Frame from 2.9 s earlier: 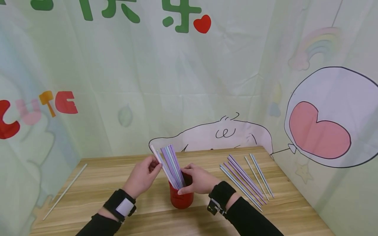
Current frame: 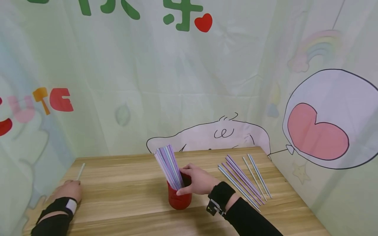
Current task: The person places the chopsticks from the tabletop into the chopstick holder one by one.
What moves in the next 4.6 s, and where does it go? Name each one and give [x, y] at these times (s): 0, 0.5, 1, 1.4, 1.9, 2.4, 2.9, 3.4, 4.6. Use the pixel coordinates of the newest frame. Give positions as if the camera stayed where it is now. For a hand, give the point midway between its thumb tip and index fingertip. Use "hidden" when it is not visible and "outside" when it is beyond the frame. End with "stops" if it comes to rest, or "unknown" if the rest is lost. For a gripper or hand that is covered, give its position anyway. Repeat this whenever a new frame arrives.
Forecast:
pale green chopstick: hidden hidden [90, 188] [101, 181] [117, 161] [135, 152] [149, 152] [156, 158] [164, 173]

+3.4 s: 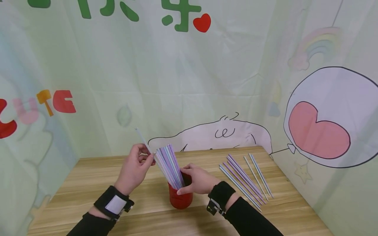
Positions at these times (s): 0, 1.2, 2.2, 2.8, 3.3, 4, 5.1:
pale green chopstick: [155, 157] [164, 172] hidden hidden hidden hidden hidden
pale green chopstick: [240, 189] [240, 189] [240, 189] [240, 189] [240, 189] [235, 188] [219, 167]
left hand: [146, 151] [154, 169] [176, 175] stops
right hand: [172, 178] [172, 179] [176, 176] [201, 172] [220, 177] [218, 178] [209, 157]

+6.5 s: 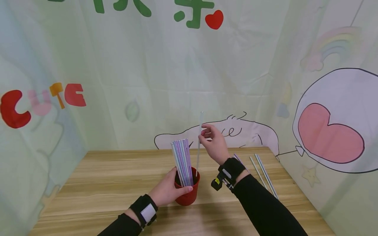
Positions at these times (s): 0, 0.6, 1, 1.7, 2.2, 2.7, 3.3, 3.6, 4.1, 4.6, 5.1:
pale green chopstick: [199, 144] [194, 156] [192, 161] stops
light blue chopstick: [244, 185] [244, 185] [244, 185] [244, 185] [244, 185] [244, 185] [242, 186] [240, 186] [232, 178] [220, 159] [211, 146]
right hand: [193, 132] [187, 144] [185, 151] [198, 154] [223, 165] [228, 175] [223, 177] [222, 177] [220, 170] [211, 151] [204, 134]

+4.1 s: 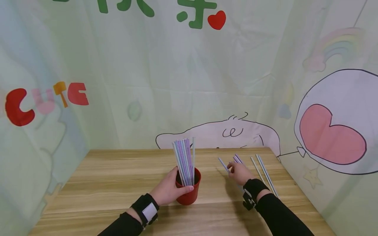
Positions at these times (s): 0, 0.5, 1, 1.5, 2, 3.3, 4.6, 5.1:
light blue chopstick: [233, 178] [221, 159] [213, 146] [204, 142] [199, 150] [195, 162] stops
right hand: [221, 170] [212, 151] [206, 134] [198, 132] [192, 139] [189, 156] [232, 172] [230, 175]

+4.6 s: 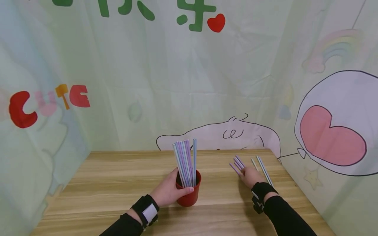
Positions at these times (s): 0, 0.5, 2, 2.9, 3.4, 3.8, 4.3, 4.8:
purple chopstick: [247, 183] [247, 183] [225, 163] [208, 140] [200, 150] [197, 158] [197, 162] [198, 163]
right hand: [232, 174] [231, 176] [214, 151] [202, 130] [194, 138] [191, 146] [190, 155] [194, 154]

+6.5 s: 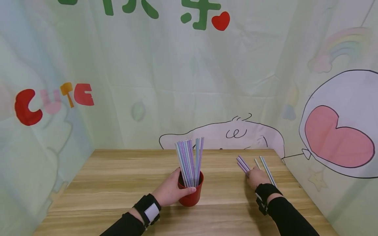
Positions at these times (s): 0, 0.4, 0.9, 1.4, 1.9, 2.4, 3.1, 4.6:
purple chopstick: [255, 182] [253, 183] [249, 185] [243, 177] [229, 163] [219, 152] [210, 145] [204, 164]
right hand: [240, 177] [236, 177] [234, 176] [229, 167] [218, 151] [211, 139] [204, 134] [197, 157]

